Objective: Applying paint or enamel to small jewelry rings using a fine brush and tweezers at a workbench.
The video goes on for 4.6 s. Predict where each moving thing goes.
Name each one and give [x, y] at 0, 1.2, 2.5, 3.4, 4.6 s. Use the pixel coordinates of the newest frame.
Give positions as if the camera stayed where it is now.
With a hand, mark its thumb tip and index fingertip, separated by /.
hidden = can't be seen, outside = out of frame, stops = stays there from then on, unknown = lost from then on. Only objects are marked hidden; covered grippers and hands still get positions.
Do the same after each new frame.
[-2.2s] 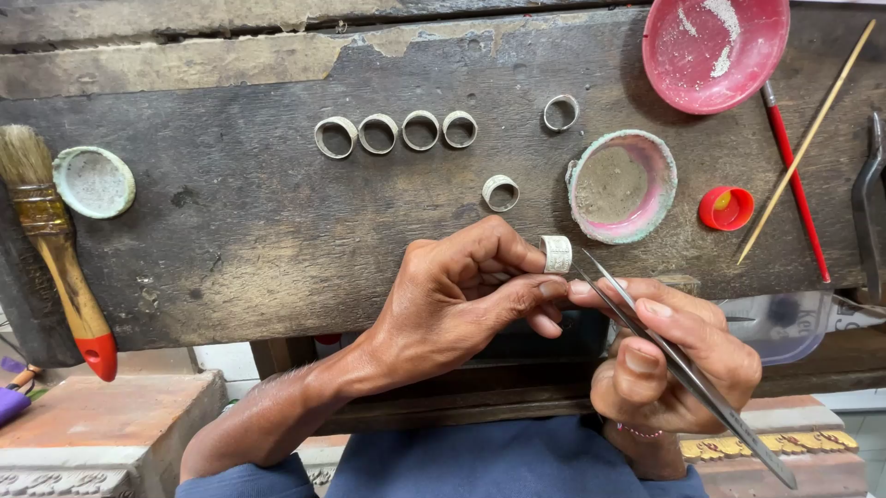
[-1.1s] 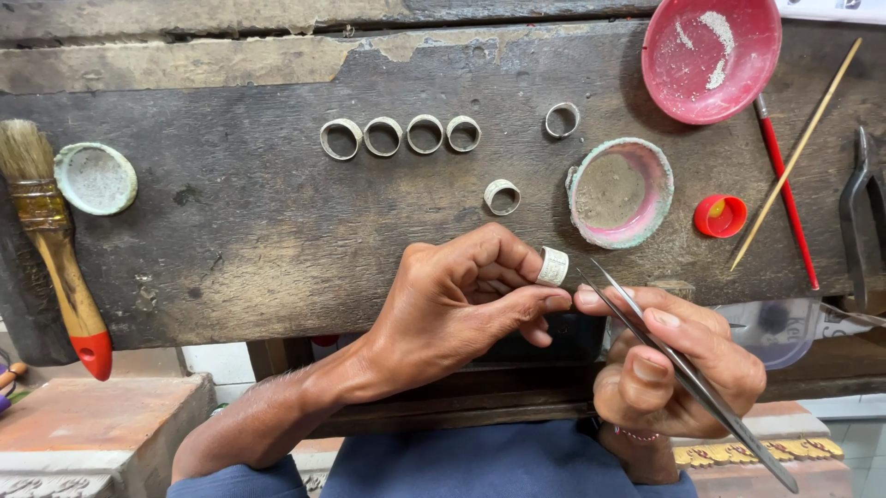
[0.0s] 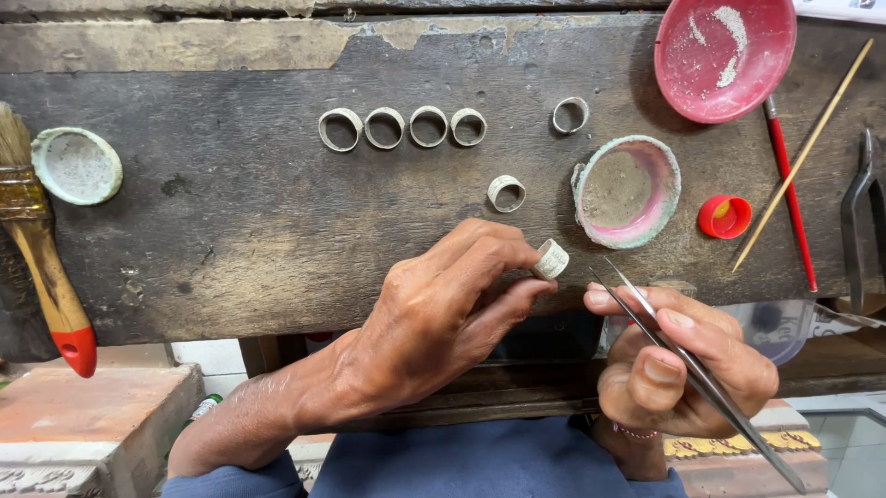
wide patterned silver ring: [550, 260] [531, 272] stops
long steel tweezers: [699, 375] [661, 364] [652, 363] stops
left hand: [543, 285]/[531, 268] [515, 263]/[536, 250] stops
right hand: [666, 354]/[684, 324] [625, 340]/[643, 314] [612, 334]/[621, 312] stops

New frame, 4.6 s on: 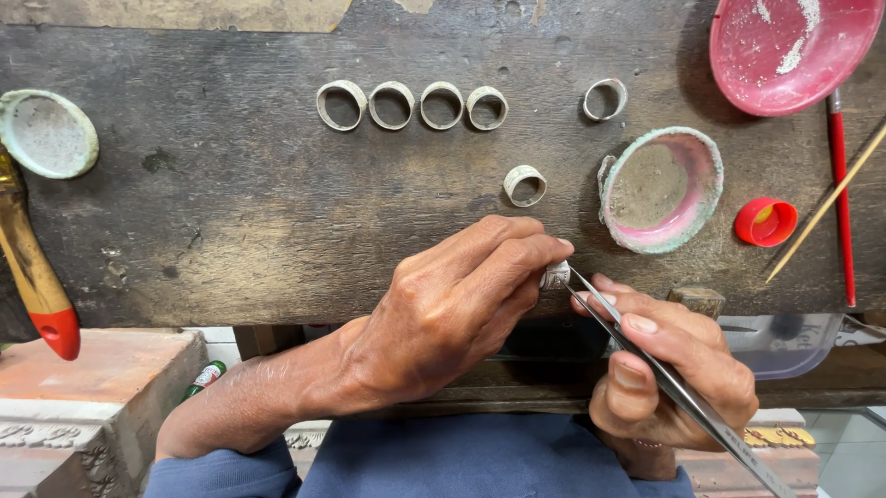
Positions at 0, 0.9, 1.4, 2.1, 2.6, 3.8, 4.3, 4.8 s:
wide patterned silver ring: [555, 275] [556, 276] [557, 276] [558, 276] [557, 280] [553, 278] [561, 291] [573, 281]
long steel tweezers: [676, 386] [679, 385] [679, 393] [678, 392] [692, 391] [691, 389] [703, 394] [713, 396]
left hand: [537, 266]/[562, 254] [538, 264]/[563, 255] [535, 260]/[558, 257] [536, 260]/[559, 254] [530, 257]/[556, 259] [522, 255]/[561, 252] [533, 274]/[561, 270] [548, 296]/[551, 288]
right hand: [633, 354]/[649, 325] [643, 359]/[661, 332] [637, 362]/[655, 335] [637, 361]/[653, 331] [656, 364]/[664, 335] [653, 360]/[658, 329] [664, 366]/[674, 331] [675, 372]/[689, 340]

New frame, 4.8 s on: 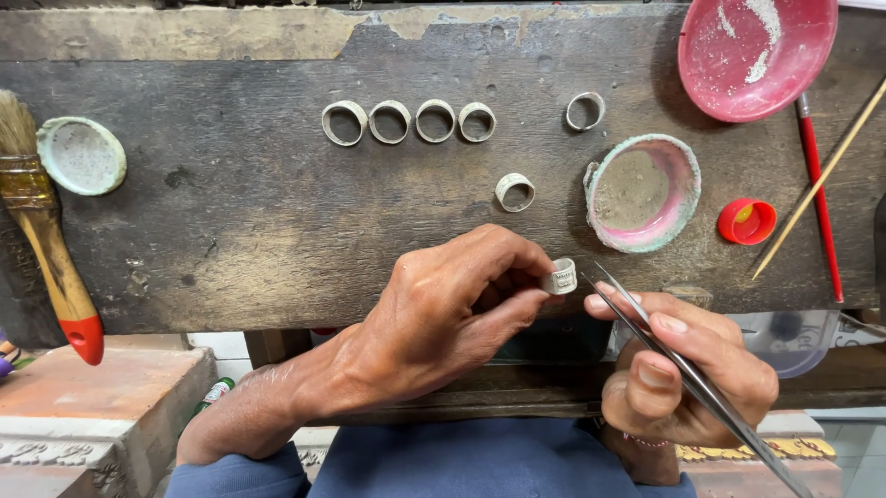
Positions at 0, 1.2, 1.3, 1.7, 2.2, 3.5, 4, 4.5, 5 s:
left hand: [539, 292]/[540, 284] [571, 304]/[536, 297] stops
right hand: [658, 359]/[672, 330] [641, 362]/[652, 332] [640, 357]/[647, 331] [639, 356]/[644, 328] [637, 358]/[643, 328] [644, 348]/[648, 323] [643, 347]/[653, 324] [643, 355]/[657, 325] [639, 357]/[652, 329]

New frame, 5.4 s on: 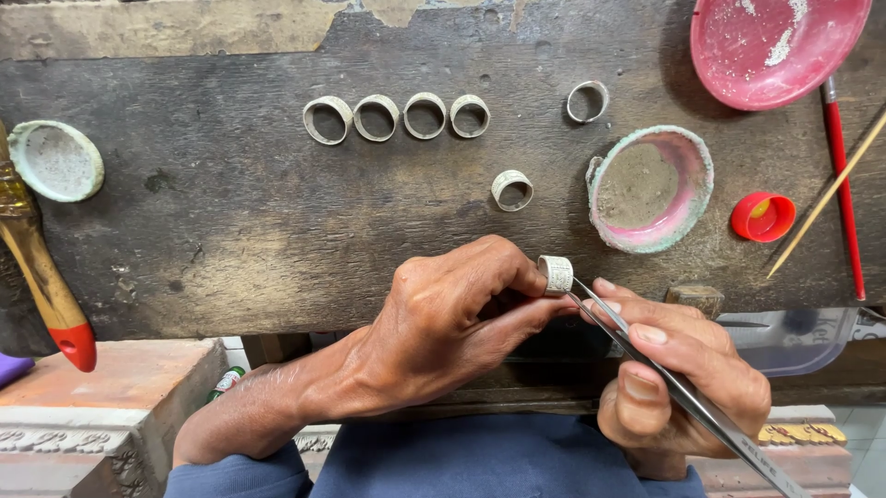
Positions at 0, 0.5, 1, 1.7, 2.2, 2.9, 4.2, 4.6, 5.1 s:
wide patterned silver ring: [556, 274] [557, 274] [557, 276] [560, 276] [567, 286] stops
long steel tweezers: [685, 393] [685, 395] [687, 395] [702, 399] [710, 399] [716, 410] [738, 377] [727, 372] [740, 388]
left hand: [564, 308]/[533, 299] [565, 310]/[535, 299] [564, 308]/[533, 299] [571, 313]/[543, 297] [574, 326]/[553, 313] [575, 339]/[560, 318] [561, 321]/[563, 305] [560, 324]/[556, 306] [558, 322]/[555, 313]
right hand: [642, 369]/[657, 338] [640, 371]/[652, 341] [642, 371]/[660, 339] [661, 370]/[663, 334] [669, 370]/[669, 332] [673, 375]/[676, 342] [711, 365]/[721, 323] [684, 360]/[710, 319] [709, 375]/[717, 335]

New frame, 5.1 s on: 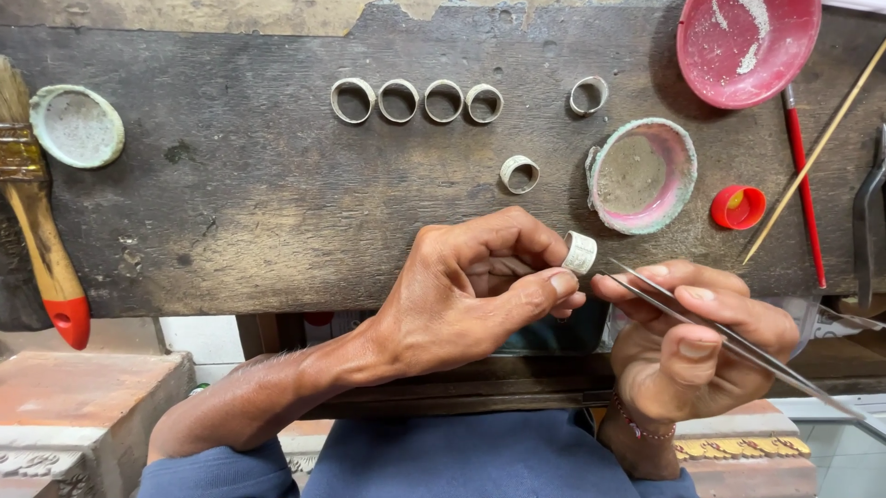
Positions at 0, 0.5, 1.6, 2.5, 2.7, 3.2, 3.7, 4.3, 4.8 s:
long steel tweezers: [730, 340] [727, 333] [724, 326] [719, 327] stops
right hand: [702, 328]/[707, 298] [686, 310]/[681, 298] [675, 302]/[668, 293] [670, 307]/[663, 294] [672, 310]/[668, 298] [677, 311]/[674, 298] [672, 312]/[671, 301] [668, 308]/[663, 296] [672, 307]/[667, 294]

